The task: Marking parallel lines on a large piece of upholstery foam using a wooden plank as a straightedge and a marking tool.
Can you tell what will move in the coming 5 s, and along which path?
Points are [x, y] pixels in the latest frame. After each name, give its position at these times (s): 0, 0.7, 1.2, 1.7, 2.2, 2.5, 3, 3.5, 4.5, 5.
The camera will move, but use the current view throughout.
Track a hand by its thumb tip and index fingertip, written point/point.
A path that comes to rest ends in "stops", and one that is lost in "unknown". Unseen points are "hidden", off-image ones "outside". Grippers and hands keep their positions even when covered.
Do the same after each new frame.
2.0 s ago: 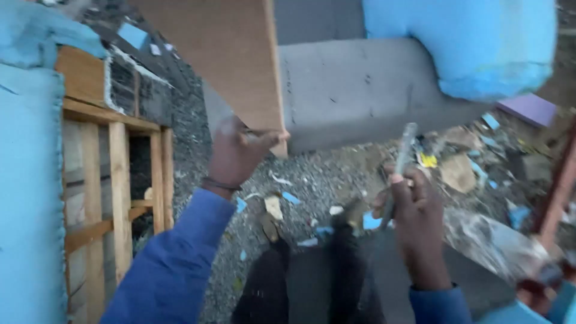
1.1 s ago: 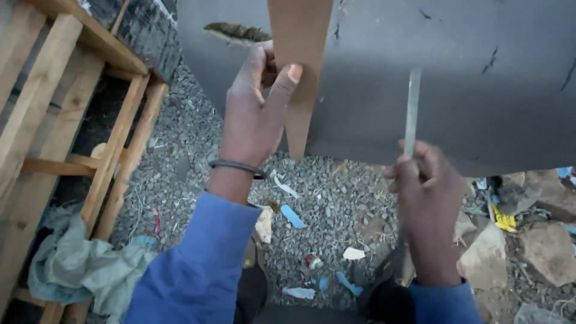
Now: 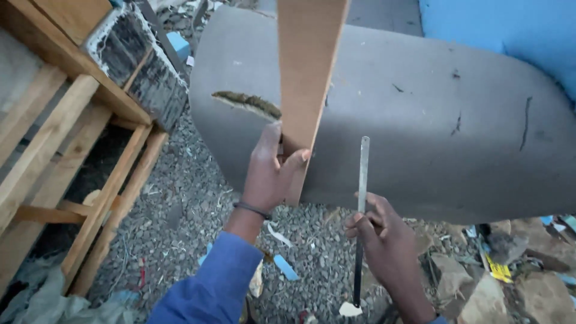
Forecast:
long brown wooden plank: [308, 76] [296, 114] [306, 91] [310, 91] [305, 92] [310, 84] [324, 81] [322, 87] [308, 108] [302, 123]
thin metal hacksaw blade: [361, 221] [364, 217] [357, 224] [349, 223] [356, 217] [334, 220] [317, 184] [321, 180] [306, 205] [302, 242]
left hand: [309, 150]/[285, 124] [296, 155]/[281, 126] [301, 150]/[291, 149] [301, 147]/[294, 135] [299, 148]/[294, 133] [301, 148]/[294, 136] [300, 149]/[295, 135] [299, 153]/[296, 136] [297, 152]/[296, 134] [300, 152]/[288, 127]
right hand: [360, 212]/[359, 193] [365, 213]/[360, 195] [353, 214]/[354, 200] [346, 216]/[347, 212] [352, 220]/[356, 206] [333, 227]/[335, 214] [316, 194]/[319, 184] [319, 188]/[320, 185] [305, 231]/[307, 224] [300, 249]/[304, 238]

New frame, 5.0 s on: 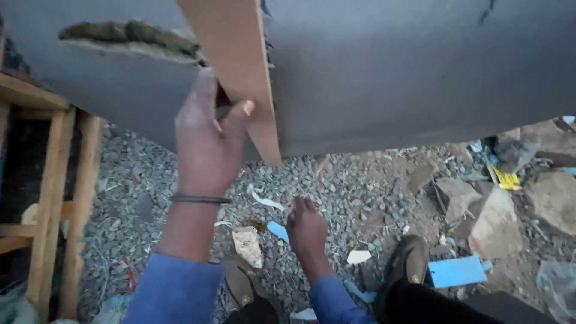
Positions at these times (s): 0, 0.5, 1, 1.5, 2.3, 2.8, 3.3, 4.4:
long brown wooden plank: [241, 54] [232, 68] [232, 75] [233, 70] [253, 29] [249, 6] [161, 28] outside
thin metal hacksaw blade: [293, 205] [292, 214] [288, 204] [288, 195] [279, 180] [471, 104] [533, 172] [561, 135]
left hand: [252, 101]/[222, 67] [239, 109]/[206, 68] [238, 112]/[209, 69] [239, 114]/[218, 74] [245, 104]/[235, 74] [247, 105]/[240, 86] [223, 123]/[217, 94] [351, 158]/[338, 127]
right hand: [292, 214]/[295, 200] [291, 205]/[290, 193] [292, 192]/[286, 184] [288, 186]/[288, 177] [281, 188]/[285, 168] [471, 211]/[443, 144] [512, 180]/[527, 191] [556, 144]/[561, 139]

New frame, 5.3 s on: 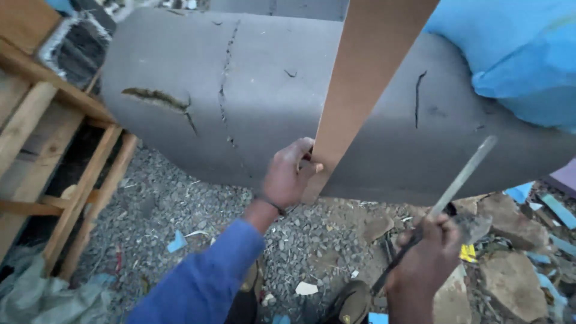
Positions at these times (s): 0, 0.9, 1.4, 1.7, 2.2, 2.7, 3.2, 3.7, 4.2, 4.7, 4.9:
long brown wooden plank: [360, 81] [322, 89] [326, 106] [327, 111] [335, 91] [336, 93] [324, 105] [314, 106] [326, 85] [326, 95] [324, 96]
thin metal hacksaw blade: [434, 214] [423, 214] [415, 211] [415, 210] [407, 211] [378, 214] [389, 215] [387, 215] [385, 217] stops
left hand: [318, 164]/[318, 152] [320, 153]/[311, 131] [321, 149]/[312, 126] [322, 151]/[314, 129] [327, 141]/[323, 131] [327, 140]/[324, 126] [326, 146]/[315, 119] [316, 146]/[311, 122] [329, 142]/[323, 123] [327, 146]/[316, 120] [324, 144]/[316, 118]
right hand: [426, 221]/[434, 222] [421, 224]/[424, 214] [414, 218]/[417, 210] [414, 218]/[417, 209] [408, 219]/[407, 212] [378, 227]/[380, 217] [382, 226]/[390, 220] [381, 227]/[389, 219] [383, 224]/[387, 219] [380, 228]/[386, 221] [380, 229]/[387, 221]

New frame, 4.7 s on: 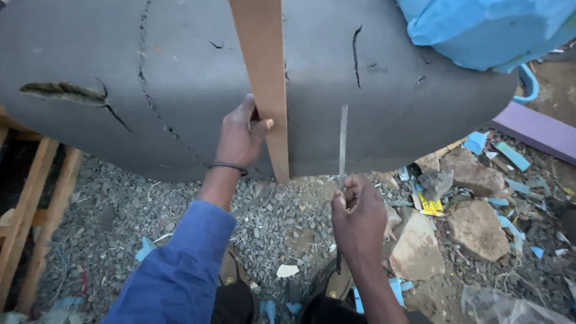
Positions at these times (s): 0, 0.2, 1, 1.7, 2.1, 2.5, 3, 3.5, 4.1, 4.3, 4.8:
long brown wooden plank: [264, 65] [262, 67] [268, 57] [278, 58] [276, 61] [276, 68] [270, 79] [269, 93] [270, 94] [270, 89] [266, 69]
thin metal hacksaw blade: [341, 187] [341, 186] [318, 183] [302, 164] [299, 163] [297, 174] [295, 169] [300, 217] [293, 207] [293, 210] [288, 172]
left hand: [275, 121]/[259, 95] [271, 120]/[258, 92] [269, 119]/[265, 106] [278, 119]/[263, 98] [276, 119]/[262, 96] [277, 119]/[260, 95] [274, 119]/[256, 95] [269, 114]/[257, 90] [269, 115]/[264, 100] [267, 114]/[264, 98] [270, 116]/[258, 111]
right hand: [339, 197]/[344, 190] [339, 198]/[345, 189] [320, 198]/[321, 196] [300, 175]/[304, 166] [299, 179]/[303, 172] [297, 200]/[305, 183] [295, 182]/[300, 181] [304, 222]/[299, 216] [295, 198]/[290, 194] [295, 200]/[291, 192] [293, 176]/[291, 156]

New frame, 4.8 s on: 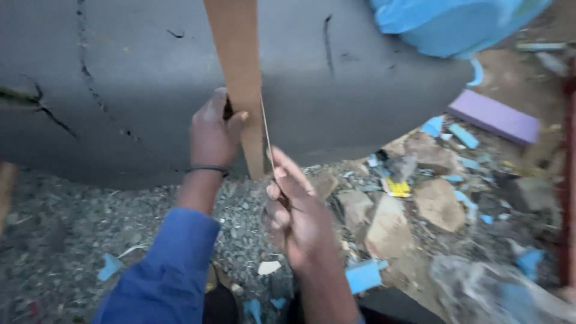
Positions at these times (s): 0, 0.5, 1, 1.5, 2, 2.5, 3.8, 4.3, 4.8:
long brown wooden plank: [239, 61] [247, 65] [228, 2] [406, 16] [378, 36] [369, 40] [363, 27] [363, 28] [377, 20]
thin metal hacksaw blade: [273, 169] [413, 142] [402, 123] [513, 129] [515, 112] [512, 111] [467, 112] [452, 103] [406, 135]
left hand: [246, 111]/[232, 107] [246, 113]/[241, 98] [266, 113]/[260, 113] [385, 93]/[374, 65] [372, 104]/[356, 79] [370, 106]/[353, 85] [368, 101]/[347, 80] [365, 103]/[346, 80] [371, 97]/[360, 85]
right hand: [280, 174]/[273, 152] [419, 134]/[420, 139] [399, 132]/[396, 139] [489, 138]/[494, 140] [489, 125]/[497, 122] [487, 129]/[491, 129] [464, 117]/[470, 111] [446, 113]/[456, 107] [407, 148]/[413, 154]

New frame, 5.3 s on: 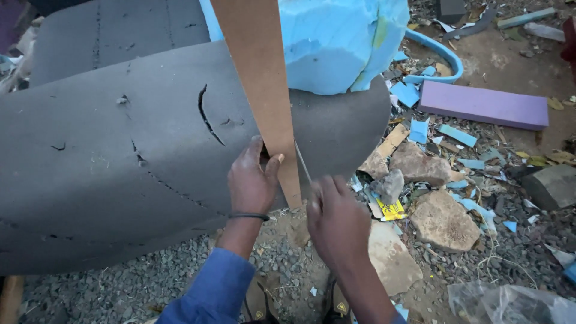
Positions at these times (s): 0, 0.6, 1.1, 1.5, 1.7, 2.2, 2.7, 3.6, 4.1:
long brown wooden plank: [264, 83] [258, 92] [258, 111] [261, 120] [263, 123] [273, 134] [280, 138] [282, 125] [295, 51]
thin metal hacksaw blade: [311, 183] [311, 189] [316, 204] [315, 202] [318, 215] [326, 237] [323, 229] [321, 225] [426, 223]
left hand: [285, 156]/[264, 136] [281, 155]/[270, 141] [279, 156]/[267, 148] [280, 157]/[269, 140] [280, 156]/[268, 140] [284, 153]/[268, 126] [284, 153]/[272, 130] [282, 153]/[272, 145] [282, 165]/[274, 151]
right hand: [315, 203]/[317, 192] [318, 211]/[323, 209] [318, 206]/[319, 205] [316, 205]/[318, 205] [318, 225]/[319, 219] [328, 237]/[322, 234] [323, 227]/[315, 223] [324, 212]/[315, 207] [419, 165]/[411, 142]

